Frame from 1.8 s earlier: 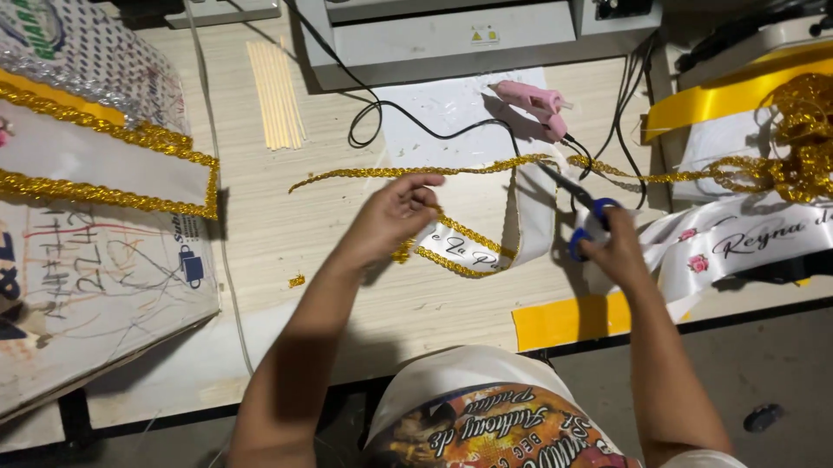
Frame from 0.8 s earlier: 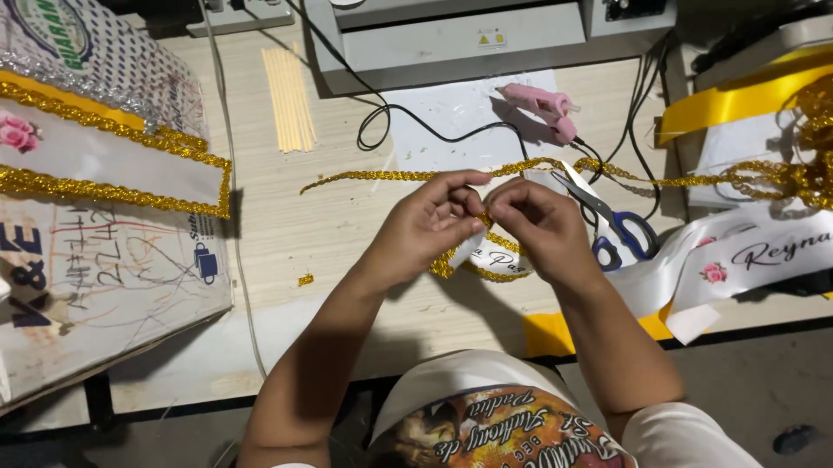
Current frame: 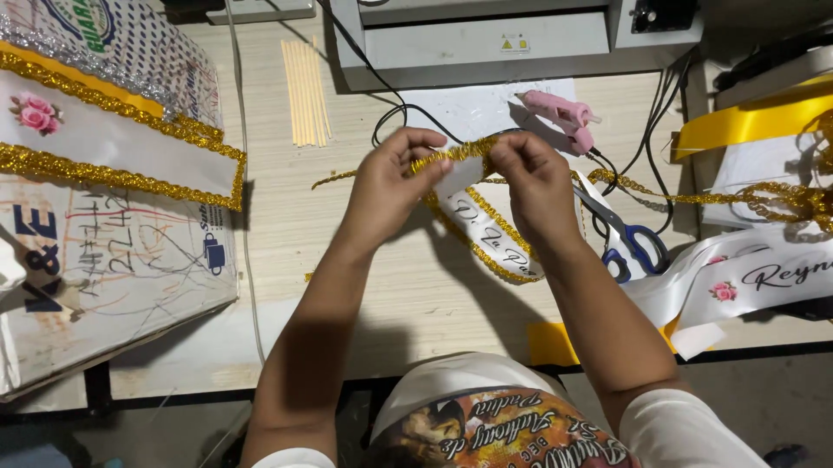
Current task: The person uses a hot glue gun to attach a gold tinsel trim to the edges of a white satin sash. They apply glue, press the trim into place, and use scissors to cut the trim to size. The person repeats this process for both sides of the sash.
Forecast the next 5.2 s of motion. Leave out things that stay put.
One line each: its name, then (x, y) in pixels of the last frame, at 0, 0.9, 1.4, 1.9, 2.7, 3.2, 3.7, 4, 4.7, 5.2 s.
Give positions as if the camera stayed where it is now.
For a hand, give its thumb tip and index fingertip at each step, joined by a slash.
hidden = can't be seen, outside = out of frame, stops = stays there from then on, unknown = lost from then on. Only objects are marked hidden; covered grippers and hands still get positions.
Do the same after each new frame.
gold-trimmed white sash reading Reyna De La Paz: (495, 243) (489, 231) (486, 235) (476, 247) (465, 239) (399, 197) (307, 150) (286, 191) (336, 211) (352, 205)
left hand: (449, 168)/(445, 140) (422, 124)/(425, 119) (425, 133)/(429, 128) (423, 145)/(432, 143) (421, 132)/(426, 124) (148, 86)/(137, 77) outside (6, 154)/(4, 144) (121, 191)/(86, 178) (427, 239)/(418, 206)
right hand: (499, 150)/(491, 149) (528, 99)/(511, 123) (497, 113)/(485, 120) (496, 103)/(491, 113) (453, 138)/(450, 123) (436, 227)/(447, 224) (547, 224)/(548, 228) (494, 190)/(498, 184) (538, 194)/(548, 166) (443, 213)/(436, 202)

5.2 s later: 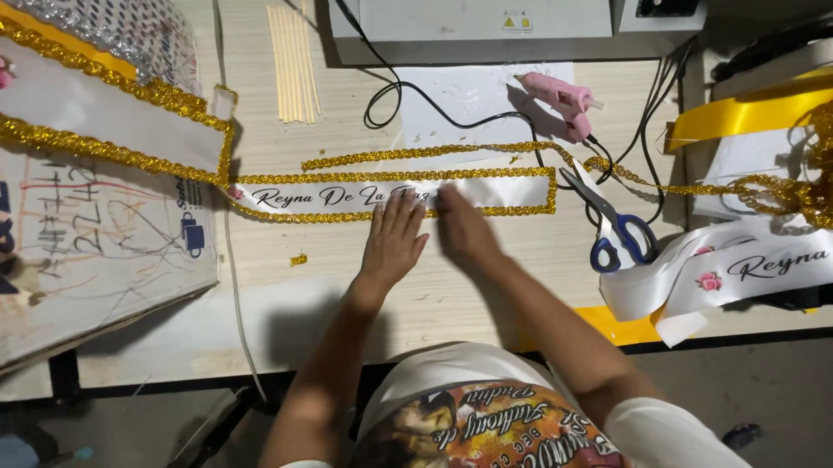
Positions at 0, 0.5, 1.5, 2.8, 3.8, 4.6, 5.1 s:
gold-trimmed white sash reading Reyna De La Paz: (349, 196) (350, 196) (350, 196) (350, 196) (350, 196) (358, 195) (377, 179)
left hand: (427, 234)/(418, 199) (426, 232)/(412, 197) (429, 231)/(415, 196) (428, 232)/(414, 197) (428, 233)/(412, 198) (275, 192)/(280, 201) (309, 200)/(327, 193)
right hand: (445, 208)/(437, 197) (496, 204)/(494, 191) (586, 186)/(583, 186) (547, 206)/(545, 198) (540, 211)/(540, 203) (531, 199)/(532, 207) (473, 232)/(470, 244)

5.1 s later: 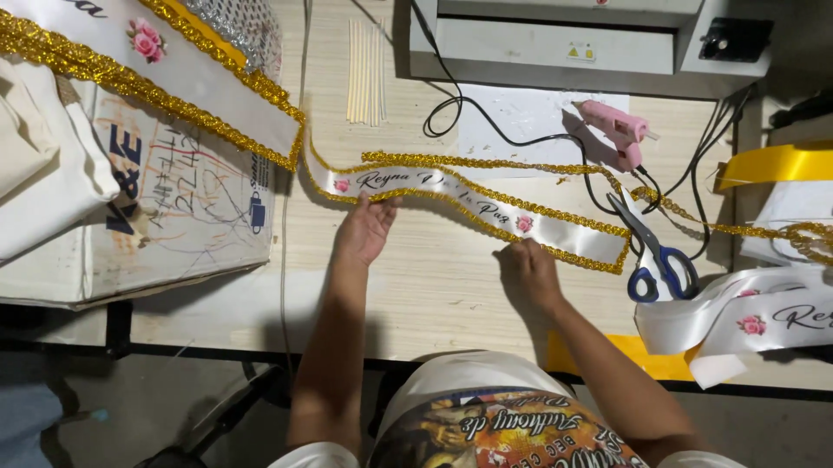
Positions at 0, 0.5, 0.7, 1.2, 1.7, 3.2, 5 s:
gold-trimmed white sash reading Reyna De La Paz: (429, 181) (430, 201) (429, 201) (427, 201) (443, 211) (334, 69) outside
left hand: (364, 190)/(380, 187) (387, 215)/(391, 215) (324, 205)/(332, 208) (288, 184)/(286, 187) (340, 168)/(338, 159) outside unknown
right hand: (515, 245)/(510, 256) (555, 223)/(550, 227) (631, 209)/(624, 219) (601, 189)/(606, 192) (541, 184)/(544, 178) (533, 215)/(528, 192) (392, 112)/(398, 90)

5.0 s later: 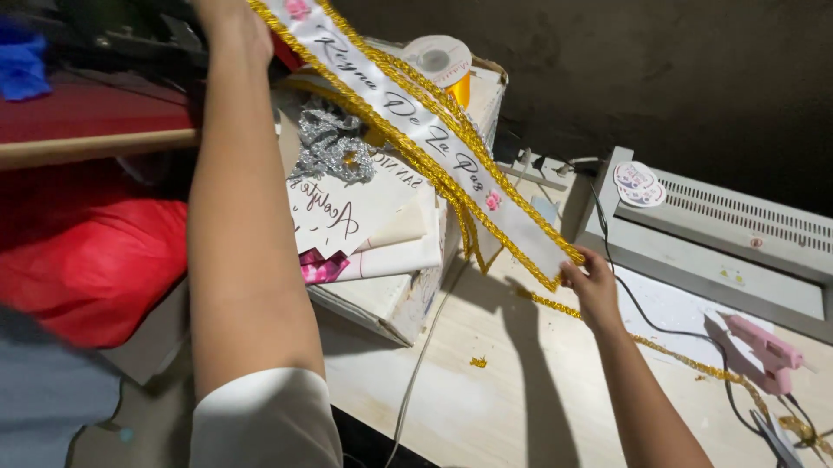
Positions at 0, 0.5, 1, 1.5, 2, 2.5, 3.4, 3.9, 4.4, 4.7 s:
gold-trimmed white sash reading Reyna De La Paz: (404, 110) (424, 107) (631, 299) stops
right hand: (565, 266)/(571, 250) (540, 258)/(548, 245) (537, 250)/(550, 234) (700, 386)/(694, 388) outside outside outside outside outside outside

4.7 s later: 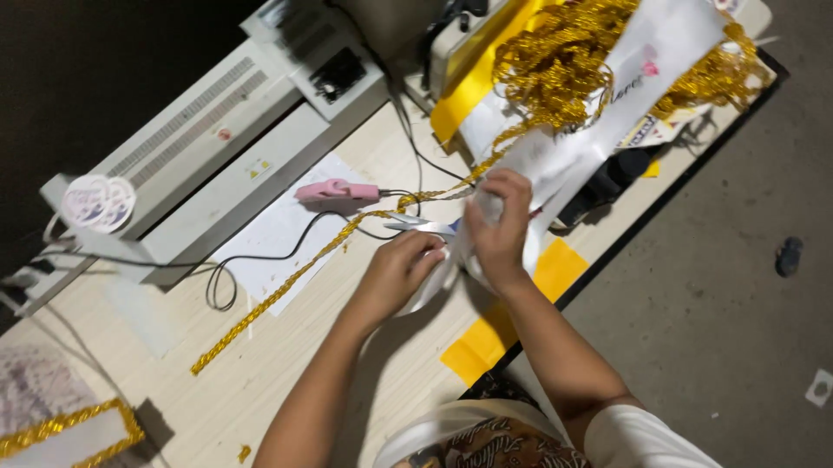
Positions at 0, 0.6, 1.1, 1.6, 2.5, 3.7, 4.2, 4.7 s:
white sash reading Reyna de las Flores: (547, 162) (337, 303) (327, 305) (334, 280) (332, 270) (276, 270) (298, 259) (325, 307)
long gold tinsel trim: (364, 216) (364, 216) (364, 216) (364, 216) (364, 216) (436, 259) (405, 288) (405, 288)
left hand: (442, 258)/(436, 248) (223, 369)/(224, 367) (222, 393)/(216, 399) (208, 388)/(204, 398) (306, 327)/(287, 314) (240, 324)/(237, 329) (289, 320)/(276, 299) (275, 359)/(280, 343)
right hand: (465, 200)/(482, 189) (369, 279)/(370, 257) (422, 221)/(417, 212) (445, 168)/(446, 155) (342, 328)/(337, 323) (470, 280)/(476, 273) (443, 237)/(440, 226) (427, 232)/(427, 226)

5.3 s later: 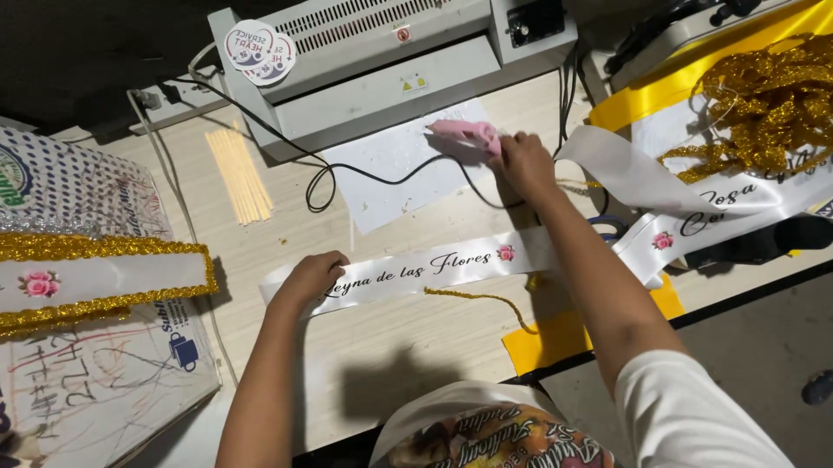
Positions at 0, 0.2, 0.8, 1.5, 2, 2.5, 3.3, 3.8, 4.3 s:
blue-handled scissors: (600, 231) (600, 231) (600, 231) (603, 253) (707, 215) (598, 238) (610, 341) (683, 227) (792, 268)
white sash reading Reyna de las Flores: (414, 270) (413, 272) (412, 272) (399, 274) (394, 276) (388, 263) (397, 259) stops
pink hot glue gun: (471, 135) (463, 120) (477, 154) stops
long gold tinsel trim: (531, 281) (531, 281) (531, 281) (531, 281) (532, 174) (532, 200) (562, 313) (586, 330) (564, 348)
white sash reading Rosa Mystica: (735, 192) (735, 192) (735, 192) (735, 192) (735, 192) (735, 192) (735, 192) (749, 192) (768, 195)
left hand: (341, 271)/(344, 266) (339, 266)/(341, 261) (408, 248)/(407, 231) (444, 275)/(436, 235) (440, 260)/(449, 238) (404, 244)/(406, 213) (432, 233)/(433, 201) (569, 355)/(556, 349) (549, 366)/(561, 349)
right hand: (491, 162)/(501, 144) (492, 145)/(499, 128) (578, 228)/(582, 216) (597, 251)/(587, 231) (679, 230)/(691, 219) (551, 218)/(558, 205) (569, 324)/(567, 324) (631, 227)/(652, 218) (754, 265)/(756, 264)

